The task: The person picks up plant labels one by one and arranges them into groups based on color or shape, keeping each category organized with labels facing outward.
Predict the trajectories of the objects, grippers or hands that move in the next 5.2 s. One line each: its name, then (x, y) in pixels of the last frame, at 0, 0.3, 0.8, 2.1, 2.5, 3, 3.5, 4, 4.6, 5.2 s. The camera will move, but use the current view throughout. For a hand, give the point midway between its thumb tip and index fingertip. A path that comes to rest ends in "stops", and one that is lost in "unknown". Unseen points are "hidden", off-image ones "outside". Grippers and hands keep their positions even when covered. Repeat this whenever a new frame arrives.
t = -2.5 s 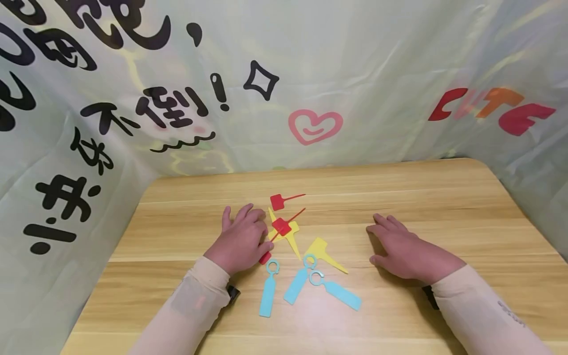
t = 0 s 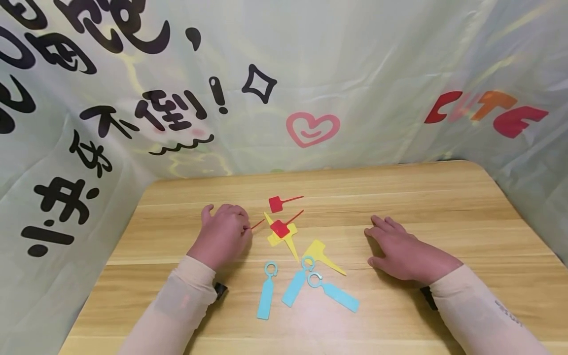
red T-shaped plant label: (249, 230) (245, 227) (239, 225) (224, 225) (219, 225) (214, 225) (211, 228) stops
left hand: (253, 235) (247, 233) (239, 231) (221, 230) (216, 230) (211, 231) (207, 233) stops

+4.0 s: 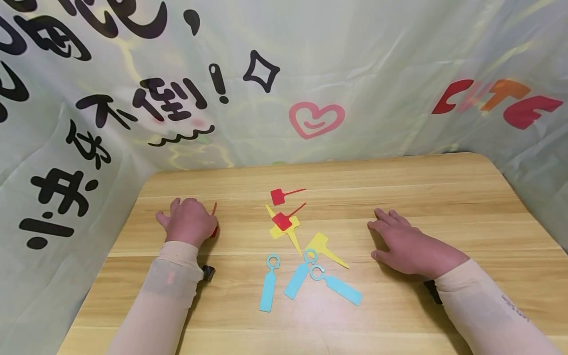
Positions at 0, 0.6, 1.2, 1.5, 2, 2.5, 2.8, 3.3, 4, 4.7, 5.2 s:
left hand: (208, 227) (207, 227) (208, 228) (208, 229) (209, 227) (212, 223) (216, 221) (226, 218) (240, 218) (253, 218) (258, 221)

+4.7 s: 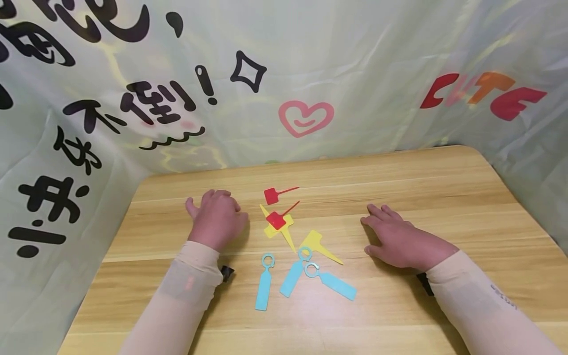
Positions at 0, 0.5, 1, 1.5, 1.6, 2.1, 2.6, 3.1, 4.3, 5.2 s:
left hand: (246, 218) (251, 221) (257, 221) (261, 222) (262, 223) (272, 221) (278, 223) (282, 226) stops

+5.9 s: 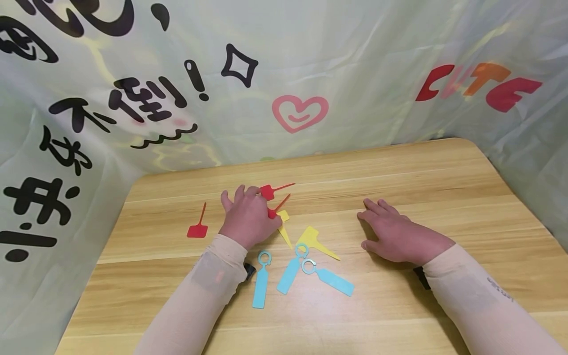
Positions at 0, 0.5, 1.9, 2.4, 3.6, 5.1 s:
red T-shaped plant label: (274, 211) (270, 209) (255, 209) (250, 209) (238, 213) (226, 216)
left hand: (273, 224) (268, 222) (256, 220) (251, 222) (239, 226) (227, 227)

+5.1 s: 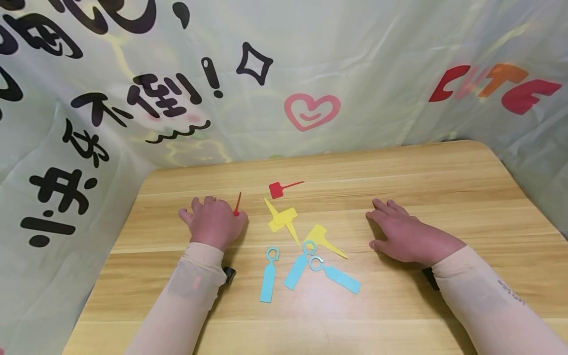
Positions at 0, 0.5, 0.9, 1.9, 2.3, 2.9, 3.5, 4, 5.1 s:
left hand: (237, 223) (236, 222) (236, 223) (238, 222) (240, 221) (245, 218) (254, 212) (262, 208) (276, 204)

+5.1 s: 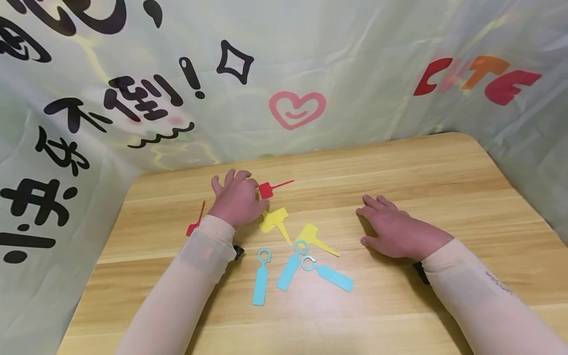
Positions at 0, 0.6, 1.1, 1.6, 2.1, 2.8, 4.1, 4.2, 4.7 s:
red T-shaped plant label: (272, 188) (272, 188) (272, 188) (272, 187) (273, 189) (267, 187) (244, 208) stops
left hand: (265, 205) (268, 197) (273, 194) (273, 195) (272, 198) (264, 198) (243, 220) stops

